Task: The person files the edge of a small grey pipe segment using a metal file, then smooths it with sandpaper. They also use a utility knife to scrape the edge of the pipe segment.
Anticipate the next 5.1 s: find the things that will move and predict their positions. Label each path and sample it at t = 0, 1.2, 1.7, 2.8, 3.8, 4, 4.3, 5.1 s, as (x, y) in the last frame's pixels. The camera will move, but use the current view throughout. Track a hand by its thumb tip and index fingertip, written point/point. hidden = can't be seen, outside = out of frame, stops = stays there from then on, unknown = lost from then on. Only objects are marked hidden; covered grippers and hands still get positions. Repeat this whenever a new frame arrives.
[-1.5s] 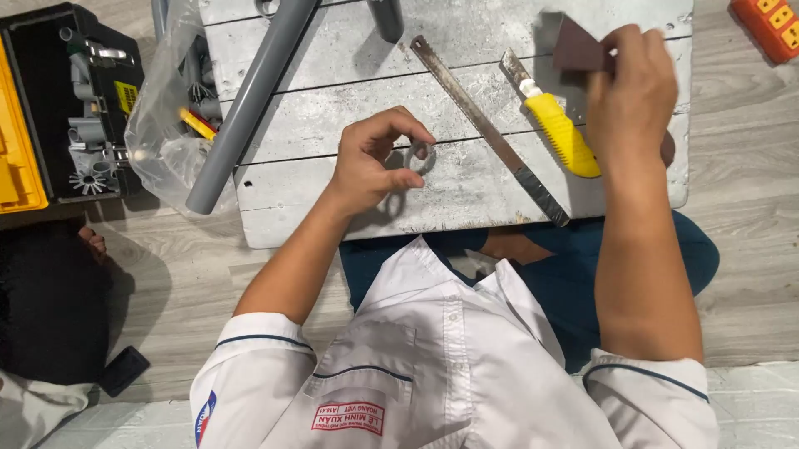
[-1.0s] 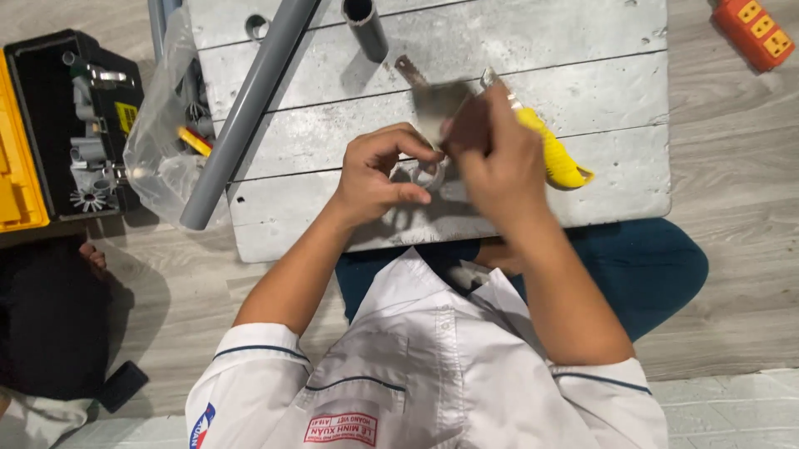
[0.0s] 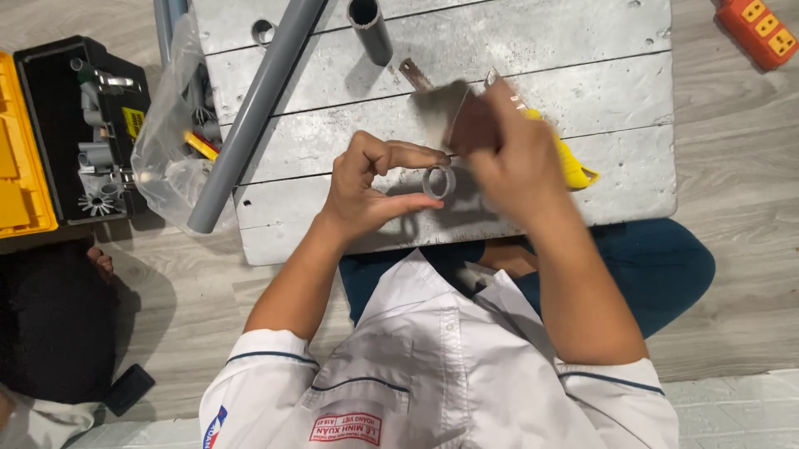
small grey pipe ring: (438, 182) (401, 146) stops
folded brown sandpaper: (459, 121) (565, 101) stops
long metal file blade: (415, 75) (479, 139) (474, 180) (462, 220) (470, 214) (470, 216) (466, 211) (457, 211)
left hand: (438, 204)/(379, 168) (404, 174)/(410, 124) (408, 157)/(408, 130) (406, 159)/(410, 134) (408, 163)/(409, 135) stops
right hand: (477, 147)/(477, 107) (513, 194)/(510, 167) (512, 237)/(512, 225) (509, 266)/(503, 256) (514, 267)/(511, 249) (511, 265)/(512, 255) (509, 263)/(506, 244) (492, 259)/(497, 251)

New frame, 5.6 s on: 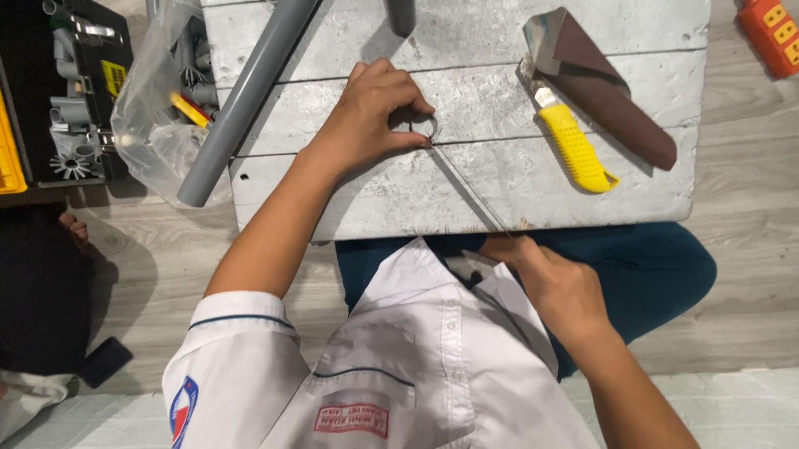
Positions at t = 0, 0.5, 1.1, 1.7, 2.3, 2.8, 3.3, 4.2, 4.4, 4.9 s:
long metal file blade: (481, 202) (480, 203) (485, 202) (483, 201) (481, 198) (483, 201) (476, 190) (470, 186) (477, 195) (565, 209)
right hand: (522, 261)/(526, 251) (517, 259)/(518, 242) (520, 260)/(522, 245) (521, 255)/(521, 243) (515, 256)/(518, 239) (519, 256)/(520, 238) (491, 254)/(514, 245) (492, 242)/(503, 232) (497, 254)/(512, 247) (580, 277)/(583, 275)

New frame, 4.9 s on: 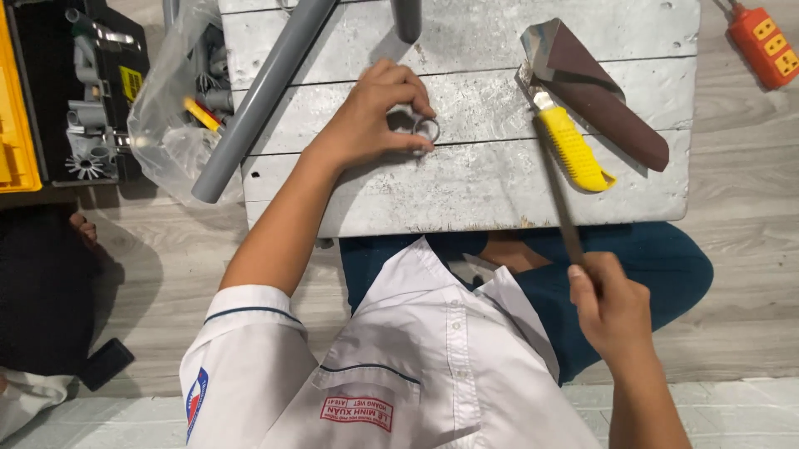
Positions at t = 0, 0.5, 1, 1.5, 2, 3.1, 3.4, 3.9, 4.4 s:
small grey pipe ring: (426, 130) (447, 177) (445, 177) (415, 120) (415, 116) stops
long metal file blade: (561, 206) (531, 112) (503, 98) (478, 193) (477, 192) (481, 191) (480, 193) (472, 183) (493, 195)
left hand: (428, 156)/(424, 120) (445, 211)/(451, 163) (448, 211)/(447, 165) (415, 144)/(414, 106) (414, 142)/(415, 105) stops
right hand: (576, 272)/(579, 269) (473, 211)/(519, 182) (502, 175)/(505, 178) (515, 246)/(515, 237) (516, 245)/(518, 237) (514, 242)/(515, 232) (512, 245)/(512, 237) (490, 244)/(506, 242) (524, 245)/(527, 242)

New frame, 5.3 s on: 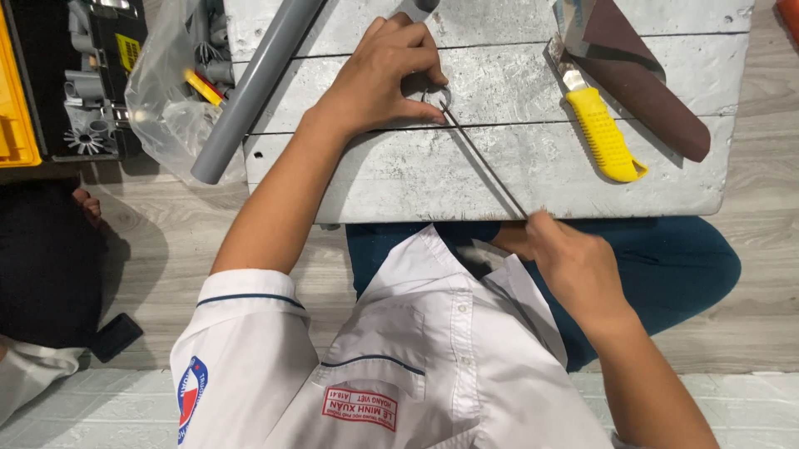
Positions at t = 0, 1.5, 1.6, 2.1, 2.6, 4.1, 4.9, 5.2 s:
small grey pipe ring: (436, 99) hidden (471, 121) (467, 122) (479, 131) (440, 105) (452, 107) (452, 107)
folded brown sandpaper: (630, 77) (488, 92) (491, 77) (470, 66) (505, 52) (643, 66) stops
long metal file blade: (502, 185) (482, 29) (482, 29) (482, 29) hidden (509, 122) (514, 197) (509, 194)
left hand: (434, 126)/(432, 85) (493, 165)/(479, 116) (488, 148)/(471, 110) (488, 142)/(474, 91) (498, 156)/(483, 110) (418, 128)/(438, 67) (442, 129)/(460, 95) (444, 127)/(458, 93)
right hand: (533, 237)/(538, 229) (512, 145)/(510, 98) (499, 113)/(508, 85) (482, 107)/(488, 93) (507, 92)/(515, 90) (521, 204)/(530, 165) (558, 239)/(563, 236) (550, 246)/(551, 244)

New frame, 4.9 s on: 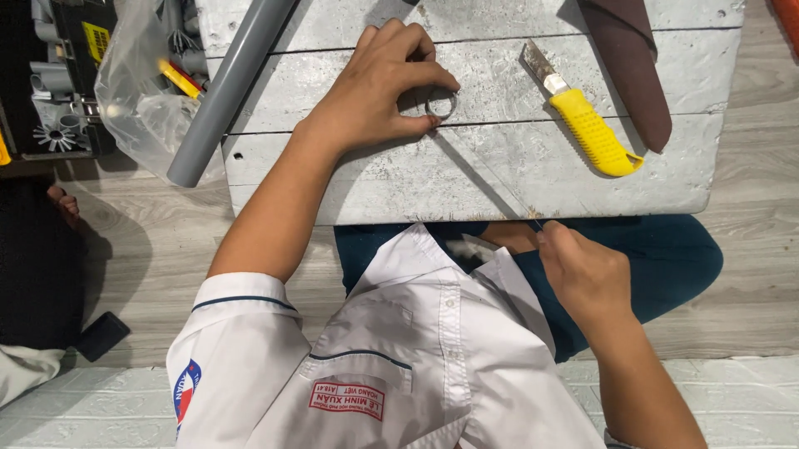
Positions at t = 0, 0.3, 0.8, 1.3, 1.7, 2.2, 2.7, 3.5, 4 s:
long metal file blade: (504, 193) (499, 191) (503, 193) (502, 192) (501, 192) (494, 185) (500, 192) (499, 193) (492, 183)
right hand: (548, 235)/(553, 232) (540, 242)/(541, 240) (541, 242)/(540, 239) (539, 246)/(541, 243) (539, 245)/(542, 245) (537, 242)/(541, 243) (537, 242)/(542, 240) (539, 248)/(543, 247) (531, 238)/(536, 234)

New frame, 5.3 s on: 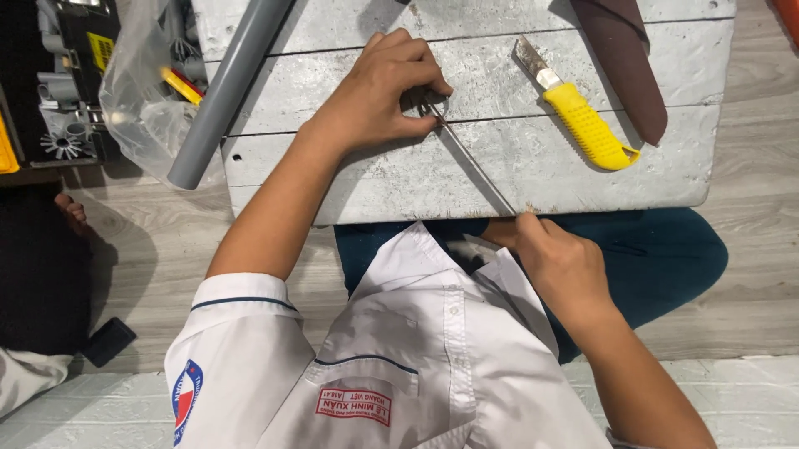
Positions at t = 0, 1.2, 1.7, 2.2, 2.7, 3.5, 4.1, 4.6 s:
right hand: (525, 235)/(525, 222) (511, 241)/(521, 229) (526, 245)/(529, 222) (524, 250)/(538, 249) (518, 249)/(528, 218) (506, 248)/(527, 233) (525, 247)/(532, 219) (524, 248)/(533, 235)

